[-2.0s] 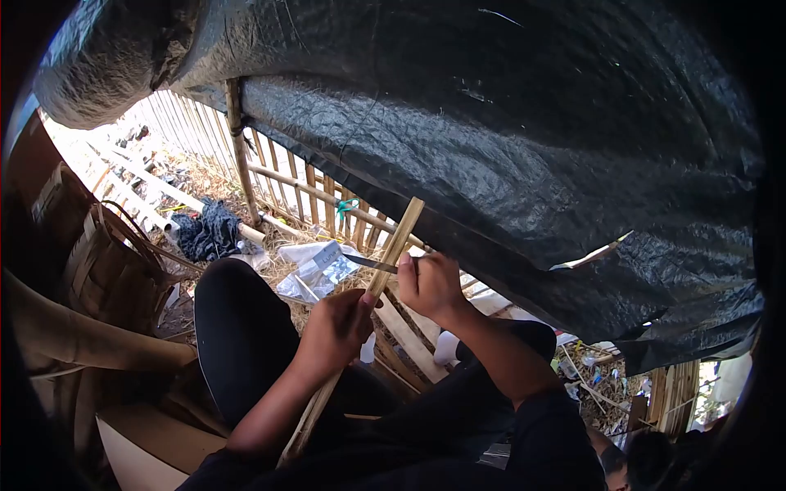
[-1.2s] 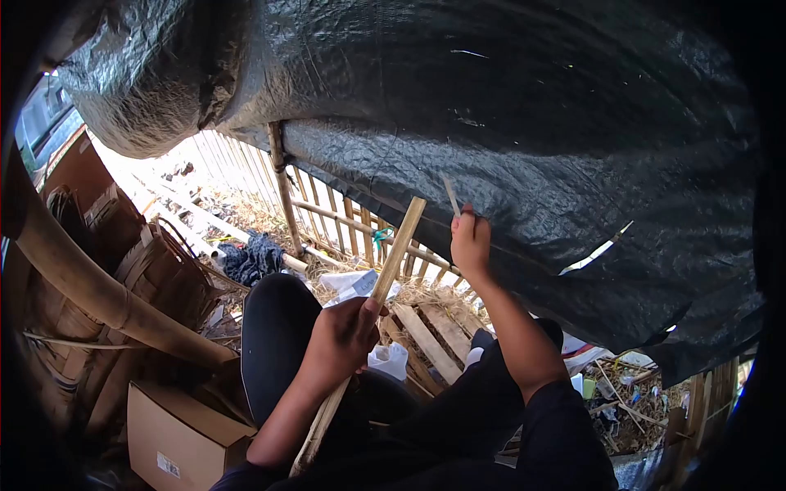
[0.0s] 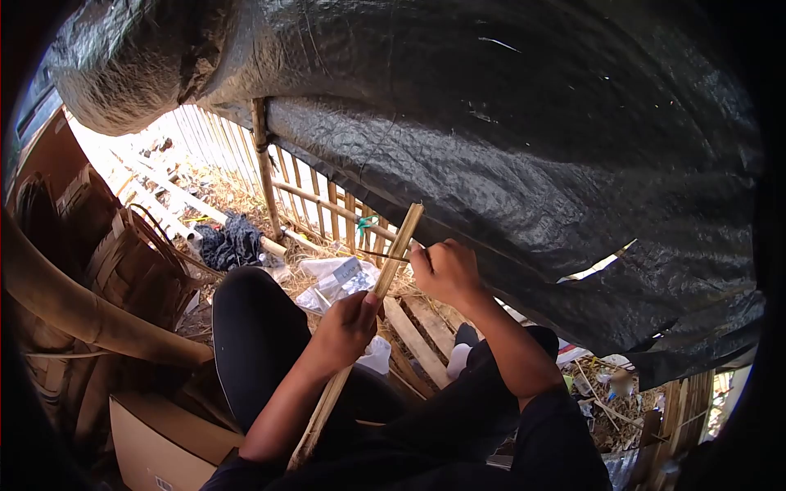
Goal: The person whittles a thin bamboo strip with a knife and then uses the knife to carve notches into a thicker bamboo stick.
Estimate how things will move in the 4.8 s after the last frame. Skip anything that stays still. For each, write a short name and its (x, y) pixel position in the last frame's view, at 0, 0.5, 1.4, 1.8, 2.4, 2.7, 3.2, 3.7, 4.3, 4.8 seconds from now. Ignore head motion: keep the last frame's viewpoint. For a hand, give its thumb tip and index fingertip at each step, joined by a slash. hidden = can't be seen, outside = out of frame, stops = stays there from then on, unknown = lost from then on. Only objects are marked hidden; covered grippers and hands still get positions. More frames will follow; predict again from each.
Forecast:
thin flat bamboo strip: (373, 298) (365, 297) (353, 282) (365, 287) (361, 287) (346, 280) (358, 287) (353, 284) (361, 285) (358, 280)
small knife with pink handle: (409, 260) (433, 234) (413, 240) (397, 244) (385, 252) (376, 234) (384, 245) (386, 248) (388, 252) (411, 249)
left hand: (376, 295)/(379, 319) (365, 291)/(367, 314) (349, 270)/(358, 292) (362, 275)/(367, 294) (358, 273)/(368, 299) (343, 262)/(356, 286) (355, 271)/(367, 297) (349, 274)/(360, 308) (357, 274)/(370, 303) (353, 273)/(361, 303)
right hand: (416, 245)/(431, 268) (432, 222)/(447, 230) (431, 197)/(440, 224) (400, 237)/(421, 261) (391, 235)/(405, 257) (381, 212)/(393, 234) (391, 231)/(402, 249) (442, 188)/(445, 207) (394, 235)/(401, 255) (413, 235)/(421, 262)

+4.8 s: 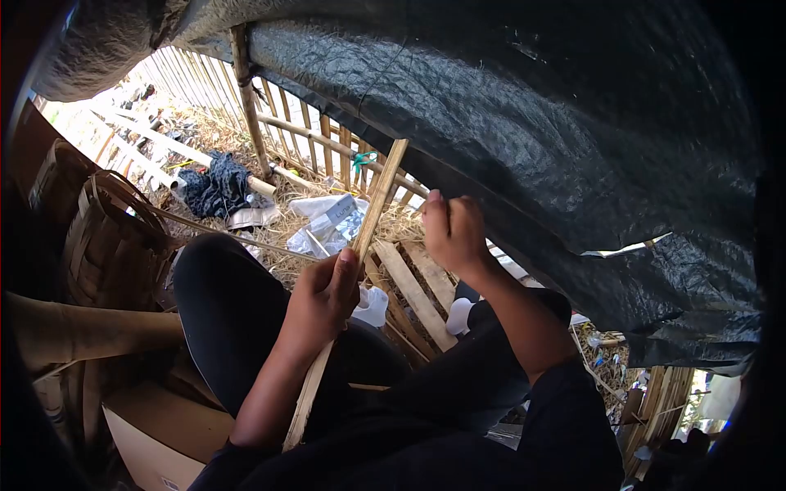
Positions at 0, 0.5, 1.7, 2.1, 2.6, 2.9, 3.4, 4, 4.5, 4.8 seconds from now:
thin flat bamboo strip: (356, 254) (382, 260) (381, 271) (372, 267) (367, 257) (374, 267) (366, 266) stops
small knife with pink handle: (425, 209) hidden (428, 208) (409, 211) (455, 183) (411, 220) (413, 203) (393, 234) (395, 231) (396, 225)
left hand: (349, 246)/(360, 283) (379, 256)/(380, 296) (378, 263)/(384, 299) (369, 261)/(368, 294) (357, 247)/(372, 288) (366, 252)/(380, 285) (357, 255)/(373, 290) (358, 262)/(367, 296) (364, 261)/(370, 294) (358, 259)/(363, 291)
right hand: (428, 192)/(436, 225) (462, 148)/(464, 175) (442, 184)/(444, 221) (420, 195)/(425, 220) (466, 167)/(460, 201) (423, 202)/(430, 228) (423, 194)/(429, 222) (404, 216)/(415, 242) (406, 213)/(417, 239) (402, 203)/(413, 229)

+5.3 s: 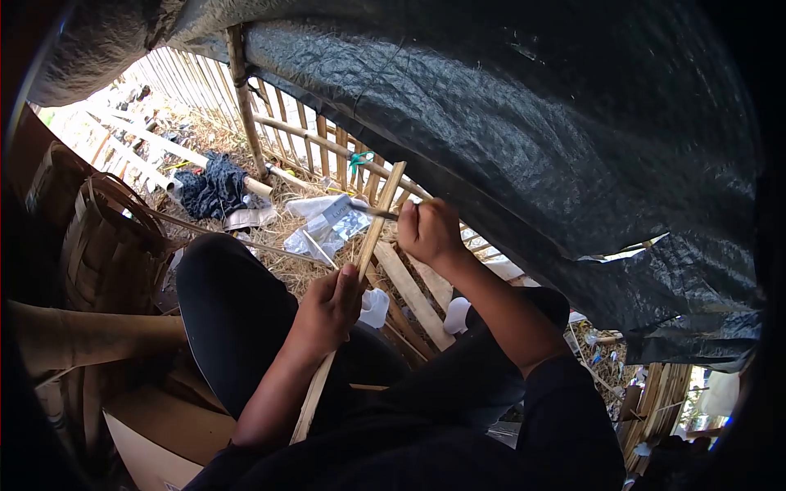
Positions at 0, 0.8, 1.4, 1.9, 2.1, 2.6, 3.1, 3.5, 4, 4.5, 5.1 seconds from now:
small knife with pink handle: (397, 217) (410, 190) (394, 216) (397, 208) (393, 209) (399, 202) (404, 194) (417, 188) (378, 261) (398, 214) (400, 204)
right hand: (403, 200)/(412, 224) (420, 180)/(426, 207) (399, 197)/(412, 222) (407, 192)/(416, 218) (404, 194)/(418, 222) (409, 185)/(415, 211) (415, 178)/(422, 204) (424, 172)/(430, 203) (384, 243)/(394, 265) (405, 201)/(413, 229) (406, 193)/(415, 221)

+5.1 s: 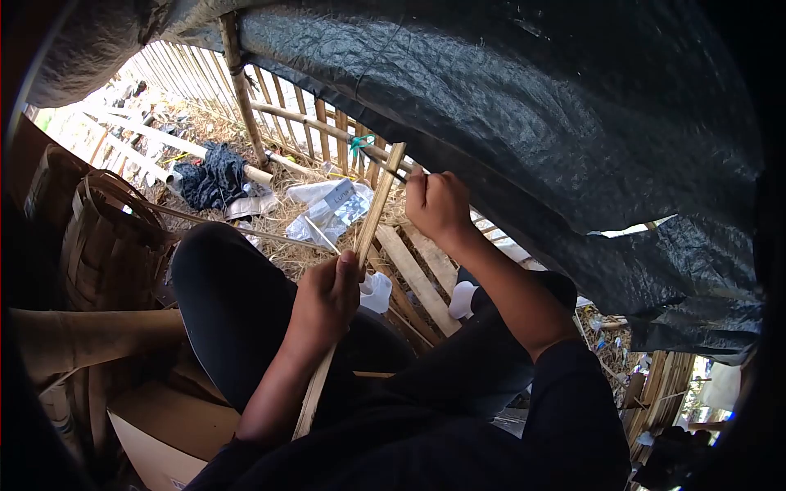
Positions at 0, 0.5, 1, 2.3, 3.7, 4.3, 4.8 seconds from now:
small knife with pink handle: (405, 182) (421, 166) (420, 164) (439, 144) (432, 156) (399, 187) (390, 199)
left hand: (349, 249)/(356, 286) (355, 249)/(362, 287) (354, 250)/(362, 290) (360, 249)/(369, 287) (362, 246)/(375, 283) (355, 240)/(373, 277) (351, 240)/(367, 275)
right hand: (411, 171)/(420, 199) (427, 151)/(433, 179) (432, 143)/(435, 171) (444, 146)/(433, 167) (436, 159)/(432, 186) (406, 183)/(412, 210) (397, 199)/(409, 221)

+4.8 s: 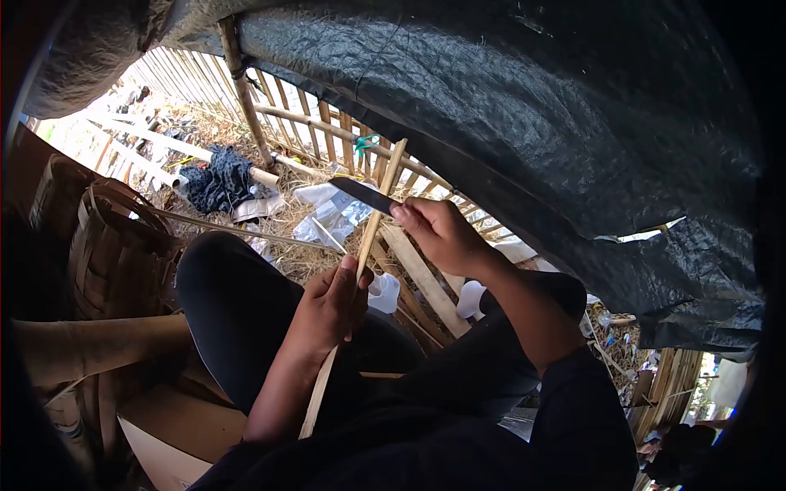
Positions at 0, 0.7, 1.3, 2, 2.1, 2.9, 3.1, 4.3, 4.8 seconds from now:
thin flat bamboo strip: (361, 261) (358, 262) (359, 260) (358, 258) (364, 258) (362, 258) (363, 257) (372, 260) (377, 266)
small knife with pink handle: (391, 207) (382, 217) (382, 213) (382, 220) (401, 194) (391, 203) (398, 196) (402, 233) (405, 241)
left hand: (350, 251)/(367, 285) (350, 252)/(366, 285) (350, 250)/(365, 282) (349, 246)/(366, 280) (354, 246)/(371, 280) (349, 246)/(368, 280) (352, 244)/(371, 279) (364, 241)/(377, 270) (373, 245)/(386, 278)
right hand: (397, 208)/(410, 229) (389, 220)/(402, 242) (389, 216)/(406, 237) (390, 225)/(402, 244) (404, 198)/(419, 221) (396, 207)/(407, 231) (401, 199)/(415, 223) (417, 238)/(424, 233) (413, 224)/(432, 247)

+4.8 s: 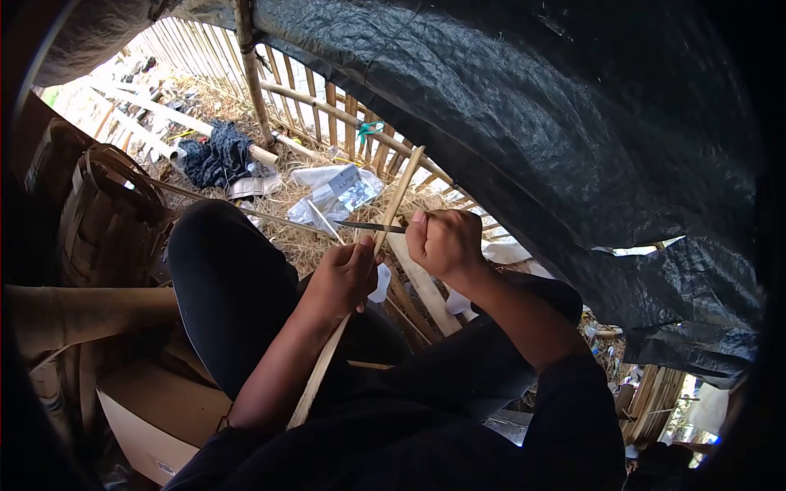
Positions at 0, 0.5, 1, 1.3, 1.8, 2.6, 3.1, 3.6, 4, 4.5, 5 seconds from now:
thin flat bamboo strip: (372, 253) (364, 247) (362, 246) (357, 244) (359, 253) (363, 252) (353, 242) (352, 244) (359, 250) stops
small knife with pink handle: (403, 230) (390, 229) (386, 231) (406, 190) (392, 218) (394, 209) (417, 185) (423, 180) (398, 209) (399, 203) (431, 164)
left hand: (370, 231)/(380, 266) (360, 230)/(367, 263) (354, 234)/(362, 266) (348, 231)/(358, 265) (354, 242)/(356, 274) (361, 245)/(366, 280) (345, 230)/(359, 264) (342, 234)/(357, 269) (349, 236)/(360, 271) stops
right hand: (413, 212)/(430, 239) (401, 213)/(412, 235) (394, 214)/(406, 234) (416, 177)/(425, 203) (401, 198)/(410, 214) (407, 192)/(415, 214) (435, 174)/(429, 195) (432, 166)/(437, 194) (412, 190)/(421, 210) (410, 189)/(419, 212) (441, 151)/(445, 177)

